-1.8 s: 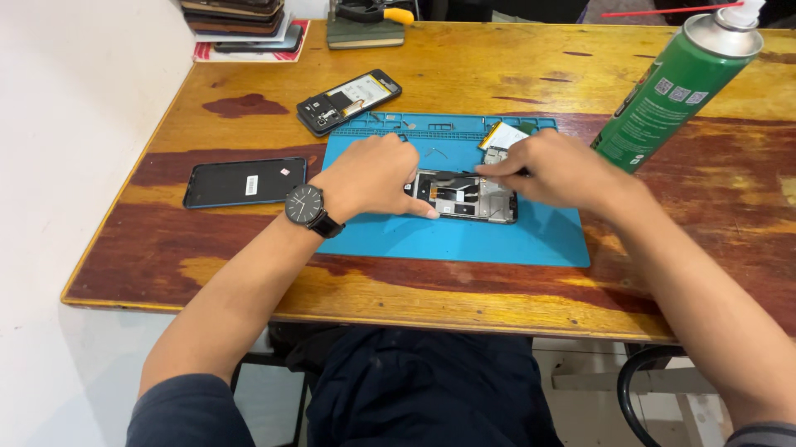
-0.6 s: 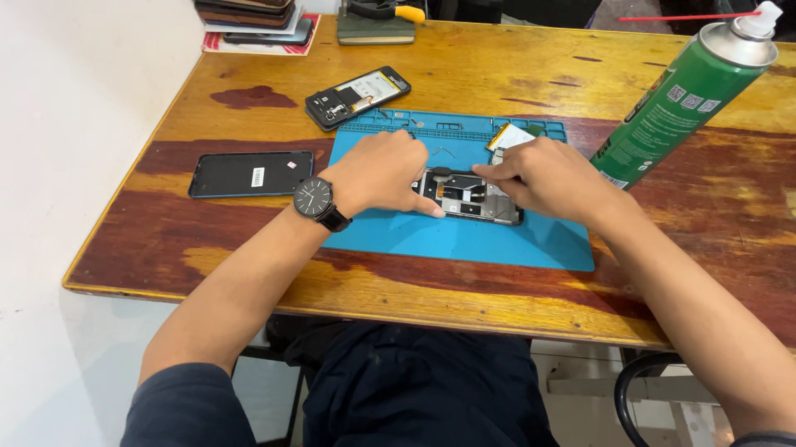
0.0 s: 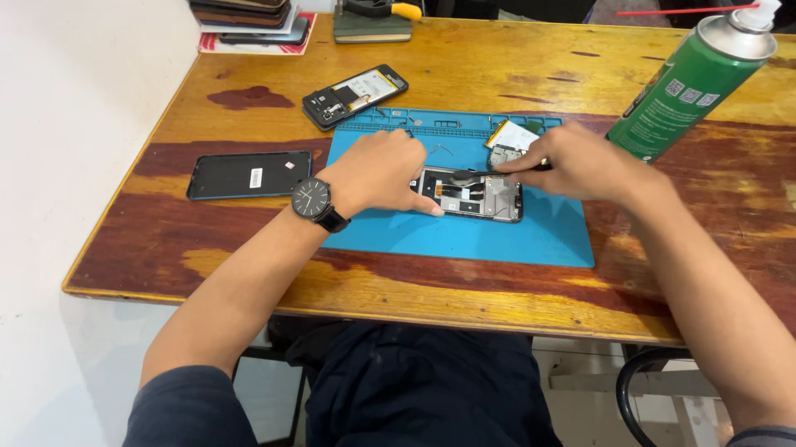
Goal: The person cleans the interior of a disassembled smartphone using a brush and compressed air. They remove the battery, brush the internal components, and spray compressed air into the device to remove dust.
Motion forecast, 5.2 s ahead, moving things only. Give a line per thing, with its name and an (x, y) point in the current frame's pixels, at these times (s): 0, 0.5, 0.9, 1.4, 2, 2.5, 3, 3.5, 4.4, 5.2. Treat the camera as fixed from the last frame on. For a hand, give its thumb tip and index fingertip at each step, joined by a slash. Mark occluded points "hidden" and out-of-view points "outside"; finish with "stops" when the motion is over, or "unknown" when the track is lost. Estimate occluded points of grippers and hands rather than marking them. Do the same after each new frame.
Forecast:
black cleaning brush: (504, 170) (504, 177) (469, 177) (503, 154) (501, 156) (473, 186) (480, 160) (485, 176) (484, 175) (501, 167)
left hand: (432, 221)/(399, 181) (432, 221)/(398, 182) (433, 223)/(398, 180) (447, 233)/(432, 172) (447, 234)/(414, 182) (430, 230)/(399, 168) (428, 225)/(403, 168) (429, 224)/(399, 170) stops
right hand: (522, 182)/(500, 168) (521, 190)/(504, 177) (482, 190)/(464, 178) (514, 163)/(503, 147) (514, 167)/(503, 153) (485, 188)/(472, 177) (491, 168)/(486, 158) (486, 180)/(482, 168) (492, 181)/(486, 172) (511, 176)/(510, 166)

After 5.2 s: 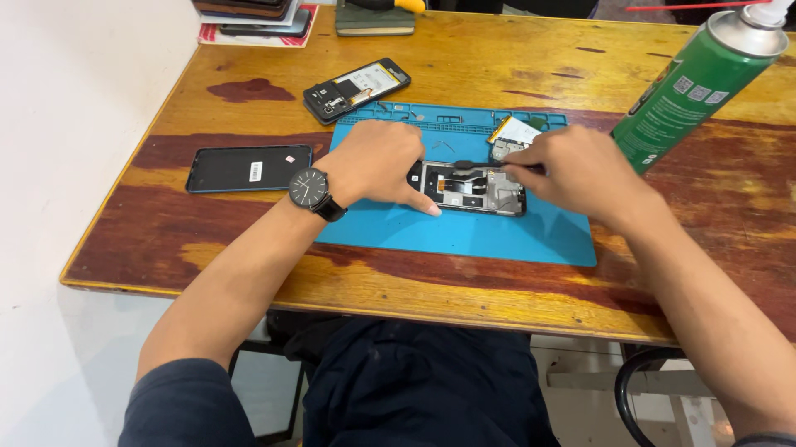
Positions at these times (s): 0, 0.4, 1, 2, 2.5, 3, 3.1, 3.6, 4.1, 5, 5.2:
opened smartphone chassis with screen: (466, 189) (470, 180) (466, 135) (406, 154) (404, 153) (414, 165) (416, 160) (415, 108) (406, 111) (412, 117) (418, 112)
black cleaning brush: (502, 164) (488, 165) (495, 129) (508, 109) (494, 131) (492, 160) (545, 87) (569, 72) (524, 103) (489, 133) (493, 124)
left hand: (432, 220)/(393, 167) (443, 205)/(413, 149) (486, 129)/(478, 119) (405, 185)/(418, 128) (400, 180)/(413, 126) (404, 192)/(420, 142) (415, 191)/(429, 133) (415, 89)/(441, 115) (401, 73)/(439, 123) (415, 84)/(443, 126) (416, 87)/(443, 122)
right hand: (513, 173)/(512, 163) (491, 224)/(501, 155) (465, 183)/(477, 170) (520, 128)/(515, 109) (512, 141)/(504, 124) (512, 172)/(498, 152) (550, 114)/(542, 103) (574, 97)/(576, 91) (536, 115)/(554, 129) (499, 154)/(506, 154) (509, 137)/(517, 146)

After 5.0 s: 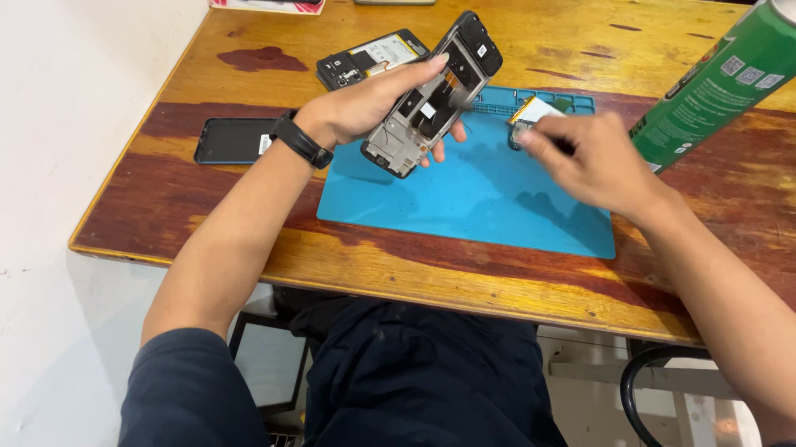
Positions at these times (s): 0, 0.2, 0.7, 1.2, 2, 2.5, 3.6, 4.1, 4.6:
opened smartphone chassis with screen: (432, 96) (438, 91) (454, 96) (444, 138) (390, 63) (396, 95) (405, 129) stops
black cleaning brush: (512, 117) (517, 107) (497, 141) (511, 134) (456, 154) (463, 168) (488, 202) (512, 200) (528, 188)
left hand: (437, 59)/(464, 107) (437, 63)/(463, 103) (463, 107)/(486, 86) (448, 174)/(456, 106) (420, 93)/(386, 43) (420, 124)/(391, 75) (422, 164)/(407, 112) stops
right hand: (522, 140)/(529, 140) (534, 122)/(541, 132) (517, 150)/(533, 143) (541, 125)/(563, 165) (470, 163)/(473, 163) (480, 180)/(478, 168) (504, 208)/(501, 200) (527, 189)/(536, 197) (546, 173)/(555, 177)

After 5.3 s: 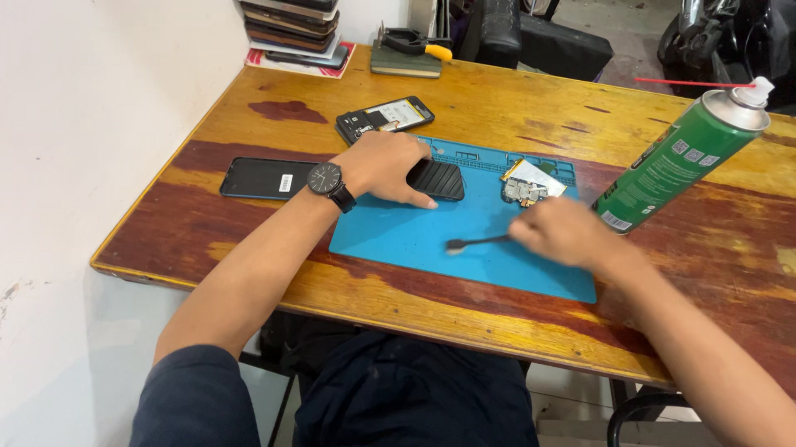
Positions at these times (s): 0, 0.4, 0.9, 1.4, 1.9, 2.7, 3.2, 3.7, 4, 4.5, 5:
opened smartphone chassis with screen: (415, 178) (426, 142) (423, 147) (424, 147) (424, 149) (427, 151) (417, 126) (427, 158) (444, 217) (436, 209) (443, 212)
black cleaning brush: (499, 240) (494, 219) (476, 212) (458, 222) (468, 232) (517, 217) (497, 208) (536, 172) (527, 171) stops
left hand: (430, 209)/(422, 160) (452, 159)/(418, 151) (452, 157)/(409, 154) (449, 160)/(408, 155) (450, 165)/(410, 155) (453, 167)/(412, 162) (444, 94)/(431, 110) (454, 108)/(453, 144) (465, 250)/(459, 185) (444, 241)/(464, 185) (454, 240)/(467, 191)
right hand: (509, 229)/(525, 242) (502, 207)/(516, 223) (485, 204)/(500, 225) (470, 213)/(486, 232) (481, 221)/(498, 234) (538, 203)/(545, 209) (509, 198)/(519, 215) (552, 180)/(561, 182) (530, 206)/(540, 171) (544, 215)/(537, 162) (541, 208)/(539, 166)

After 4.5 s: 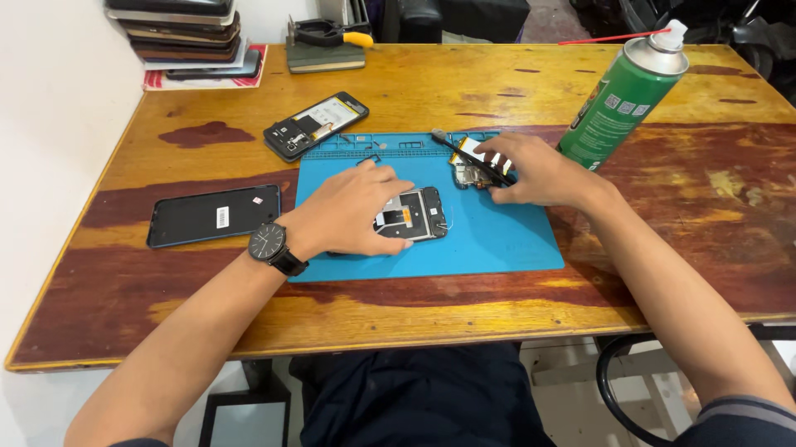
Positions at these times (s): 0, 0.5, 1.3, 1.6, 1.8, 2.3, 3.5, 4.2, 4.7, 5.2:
opened smartphone chassis with screen: (386, 219) (393, 219) (404, 231) stops
black cleaning brush: (473, 159) (471, 157) (444, 168) stops
phone circuit board with white battery: (481, 168) (481, 165) (464, 177) (458, 183) stops
left hand: (402, 249)/(408, 187) (410, 246)/(413, 192) (423, 258)/(427, 212) (423, 258)/(427, 215) (423, 257)/(426, 216) (420, 256)/(421, 213) (413, 258)/(418, 217) (395, 263)/(401, 197) (411, 266)/(424, 212) (416, 266)/(409, 208)
right hand: (493, 196)/(475, 146) (488, 191)/(478, 149) (461, 202)/(452, 156) (487, 178)/(470, 128) (515, 134)/(498, 106) (492, 206)/(487, 185) (636, 216)/(651, 208) (448, 195)/(432, 179) (451, 201)/(434, 194) (445, 210)/(437, 207)

